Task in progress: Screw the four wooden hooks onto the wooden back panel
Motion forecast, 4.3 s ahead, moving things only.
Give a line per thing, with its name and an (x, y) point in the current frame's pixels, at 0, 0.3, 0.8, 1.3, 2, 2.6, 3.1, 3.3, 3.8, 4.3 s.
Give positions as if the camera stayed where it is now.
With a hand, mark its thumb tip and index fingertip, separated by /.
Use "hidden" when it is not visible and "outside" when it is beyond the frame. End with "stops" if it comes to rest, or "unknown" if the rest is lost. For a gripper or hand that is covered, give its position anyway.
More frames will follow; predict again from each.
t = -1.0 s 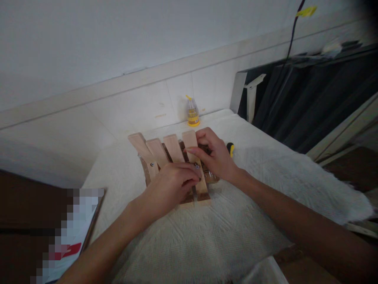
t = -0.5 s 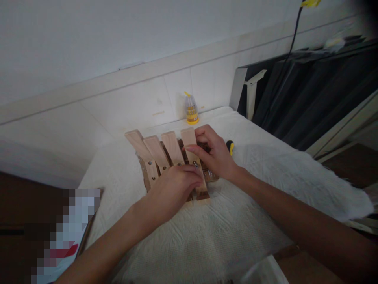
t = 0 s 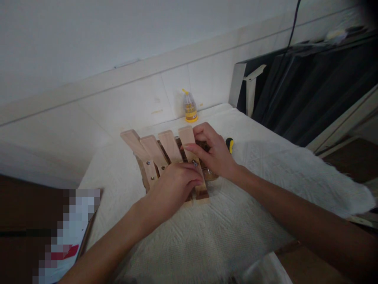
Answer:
wooden back panel with four hooks: (172, 162) (172, 162) (172, 162) (179, 164) (172, 183) (176, 182) (175, 185) (173, 183) stops
yellow and black screwdriver: (230, 145) (230, 145) (230, 145) (230, 145) (230, 145) (229, 153) (188, 128) (135, 173) (150, 173) (150, 173)
left hand: (203, 180)/(203, 190) (199, 181)/(202, 190) (163, 159)/(159, 159) (155, 172)/(159, 166) (164, 156)/(168, 154) (148, 155)/(148, 157) stops
right hand: (182, 145)/(191, 141) (183, 145)/(192, 141) (184, 144)/(191, 140) (186, 139)/(195, 137) (190, 188)/(202, 177) (221, 147)/(228, 140) (189, 127)/(193, 97) (159, 171)/(140, 147) (171, 173)/(151, 149) (171, 173)/(154, 147)

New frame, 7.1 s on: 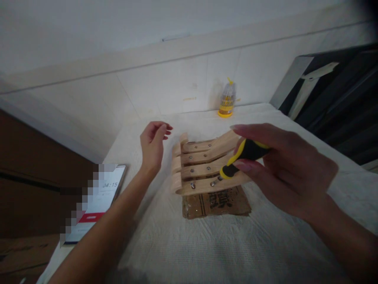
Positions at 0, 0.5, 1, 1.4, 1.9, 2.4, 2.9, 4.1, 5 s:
yellow and black screwdriver: (239, 159) (241, 157) (231, 155) (233, 151) (237, 151) (240, 152) (241, 153) (240, 150) (238, 150)
left hand: (167, 127)/(169, 129) (223, 226)/(218, 199) (217, 216)/(225, 191) (213, 211)/(218, 186) (213, 210)/(217, 184) (211, 211)/(216, 185) (212, 211)/(217, 185) (212, 219)/(219, 194) (222, 229)/(229, 204)
right hand: (233, 164)/(234, 124) (233, 159)/(231, 127) (225, 168)/(225, 142) (237, 155)/(245, 134) (243, 152)/(251, 143) (246, 154)/(253, 145) (246, 157)/(264, 152) (261, 147)/(256, 135) (255, 149)/(255, 133)

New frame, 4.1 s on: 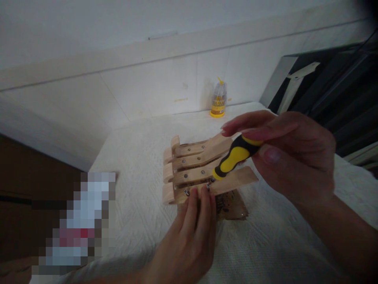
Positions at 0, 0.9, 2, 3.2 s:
yellow and black screwdriver: (234, 157) (231, 158) (231, 159) (219, 164)
left hand: (209, 227)/(215, 199) (219, 238)/(226, 209) (193, 185)/(194, 194) (189, 143)/(192, 143)
right hand: (256, 153)/(251, 141) (250, 156)/(249, 139) (253, 153)/(258, 143) (227, 167)/(229, 160)

